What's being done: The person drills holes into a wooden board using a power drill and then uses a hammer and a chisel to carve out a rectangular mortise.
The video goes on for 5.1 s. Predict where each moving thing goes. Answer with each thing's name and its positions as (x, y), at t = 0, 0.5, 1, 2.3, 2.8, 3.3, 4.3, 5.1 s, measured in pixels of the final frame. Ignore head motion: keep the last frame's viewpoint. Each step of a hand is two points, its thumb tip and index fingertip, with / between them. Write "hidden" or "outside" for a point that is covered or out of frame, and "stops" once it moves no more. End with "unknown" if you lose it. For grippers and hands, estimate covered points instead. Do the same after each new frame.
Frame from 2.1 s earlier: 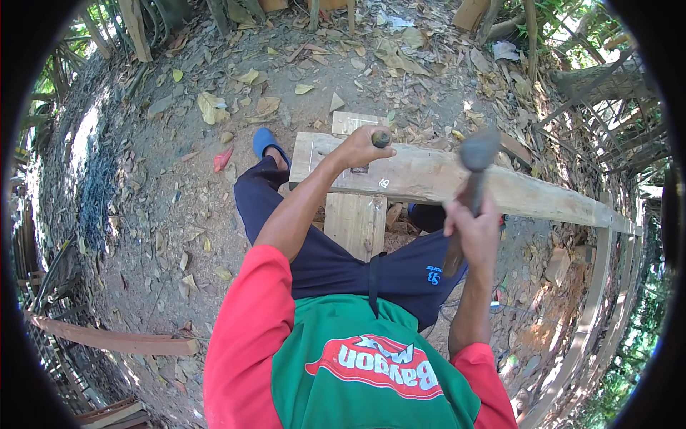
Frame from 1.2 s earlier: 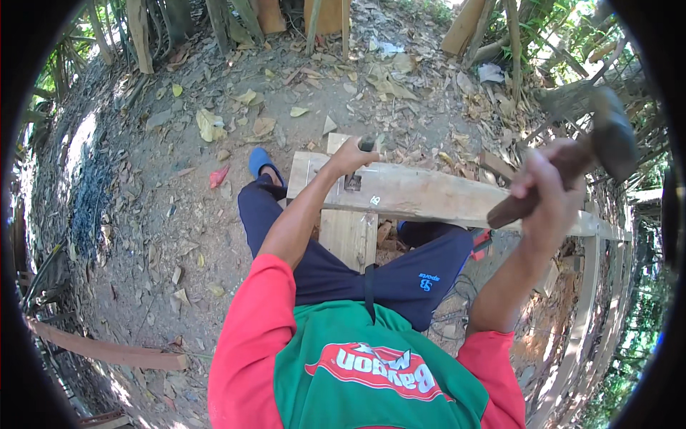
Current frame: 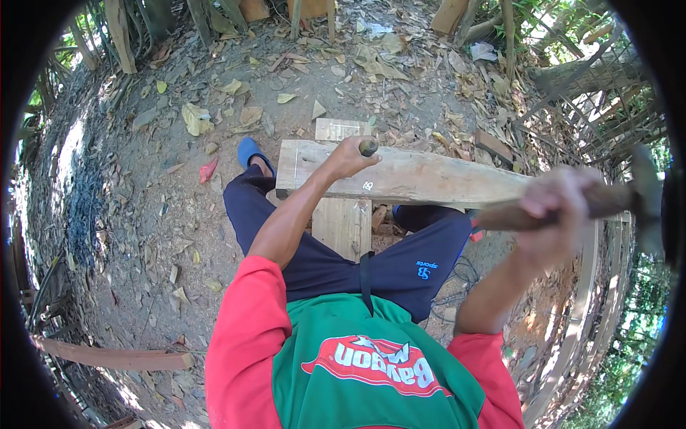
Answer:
small sledgehammer with wooden handle: (595, 204) (537, 152) hidden (359, 248) (361, 247) (359, 247) (410, 178) (410, 177)
wood chisel: (364, 151) (343, 157) (356, 145) (354, 148) (359, 136) (361, 146) (372, 161) (379, 164)
left hand: (383, 159)/(371, 156) (363, 163)/(355, 162) (369, 154)/(365, 148) (368, 154)/(359, 152) (381, 136)/(368, 136) (385, 151)/(372, 149) (401, 163)/(396, 152) (402, 161)/(398, 152)
right hand: (540, 179)/(548, 169) (515, 153)/(517, 149) unknown

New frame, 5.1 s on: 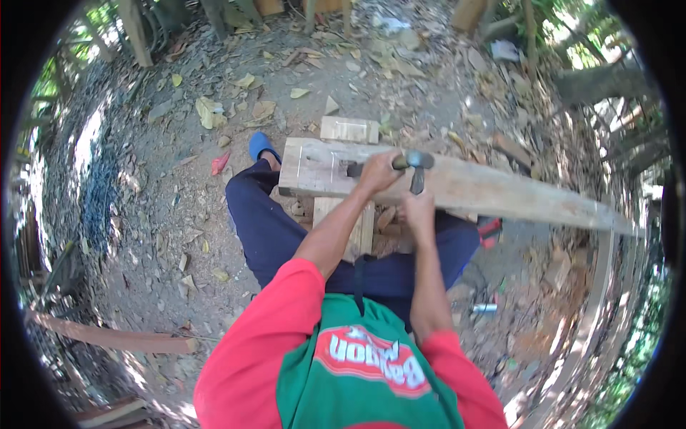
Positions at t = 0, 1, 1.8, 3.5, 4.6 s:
small sledgehammer with wooden handle: (418, 180) (415, 237) (377, 249) hidden (365, 244)
wood chisel: (386, 165) (386, 169) (330, 139) (365, 148) (320, 156)
left hand: (411, 163)/(407, 153) (408, 171)/(402, 162) (340, 126)/(332, 130) (377, 156)/(368, 150) (326, 150)/(320, 150)
right hand: (425, 199)/(428, 198) (403, 239)/(405, 241) (370, 261)/(379, 259) (489, 95)/(498, 83) (365, 262)/(375, 255)

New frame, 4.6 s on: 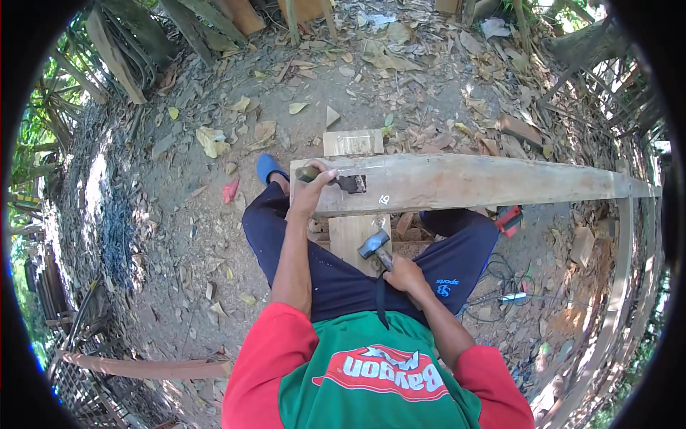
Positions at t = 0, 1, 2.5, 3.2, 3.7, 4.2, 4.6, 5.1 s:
small sledgehammer with wooden handle: (384, 256) (381, 255) hidden (378, 257) (374, 268) (378, 269) stops
wood chisel: (324, 178) (333, 173) (353, 156) (352, 195) (296, 153) (334, 150) (334, 159) (323, 168)
left hand: (328, 171)/(322, 171) (348, 164)/(338, 166) (374, 161)/(363, 160) (367, 193)/(359, 194) (292, 132)/(291, 140) (358, 144)/(348, 149) (361, 153)/(349, 160) (345, 157)/(336, 162)

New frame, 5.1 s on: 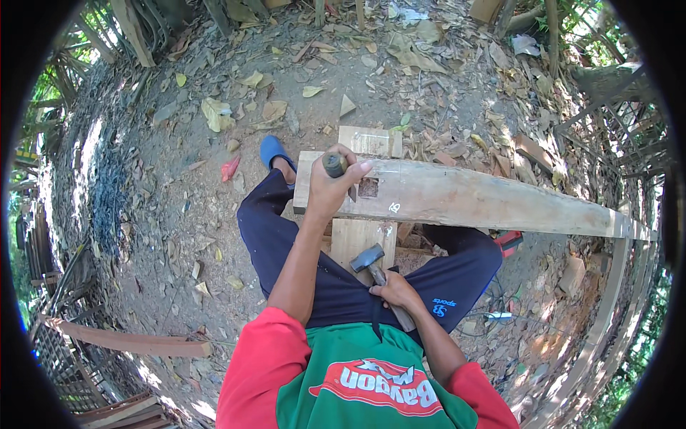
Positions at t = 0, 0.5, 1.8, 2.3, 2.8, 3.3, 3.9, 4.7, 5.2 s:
small sledgehammer with wooden handle: (377, 273) (375, 283) (376, 269) (376, 272) (477, 225) (474, 226) (453, 217) (374, 146) (567, 122)
wood chisel: (340, 172) (330, 165) (331, 178) (358, 173) (362, 169) (364, 168) (362, 161) (357, 167) (379, 166)
left hand: (367, 164)/(354, 167) (346, 154)/(338, 156) (346, 165)/(335, 144) (378, 159)/(369, 163) (382, 157)/(373, 167) (383, 153)/(374, 164) (378, 139)/(370, 148) (374, 153)/(371, 155) (409, 167)/(395, 172)
right hand: (372, 290)/(379, 287) (370, 297)/(377, 294) (365, 284)/(374, 283) (365, 286)/(373, 284) (453, 244)/(458, 229) (451, 254)/(461, 224) (436, 249)/(443, 217) (382, 181)/(390, 157) (508, 164)/(514, 152)

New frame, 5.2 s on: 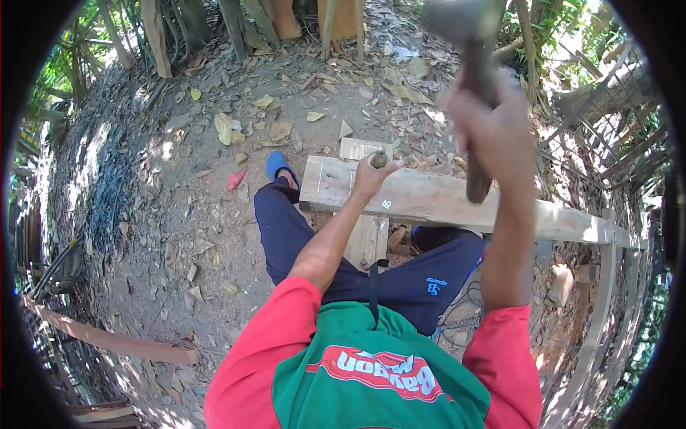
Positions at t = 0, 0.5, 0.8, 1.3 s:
small sledgehammer with wooden handle: (477, 75) (400, 153) (585, 87) (440, 166)
right hand: (448, 97)/(456, 101) (400, 176)/(406, 171) (595, 28)/(583, 42) (431, 187)/(438, 176)

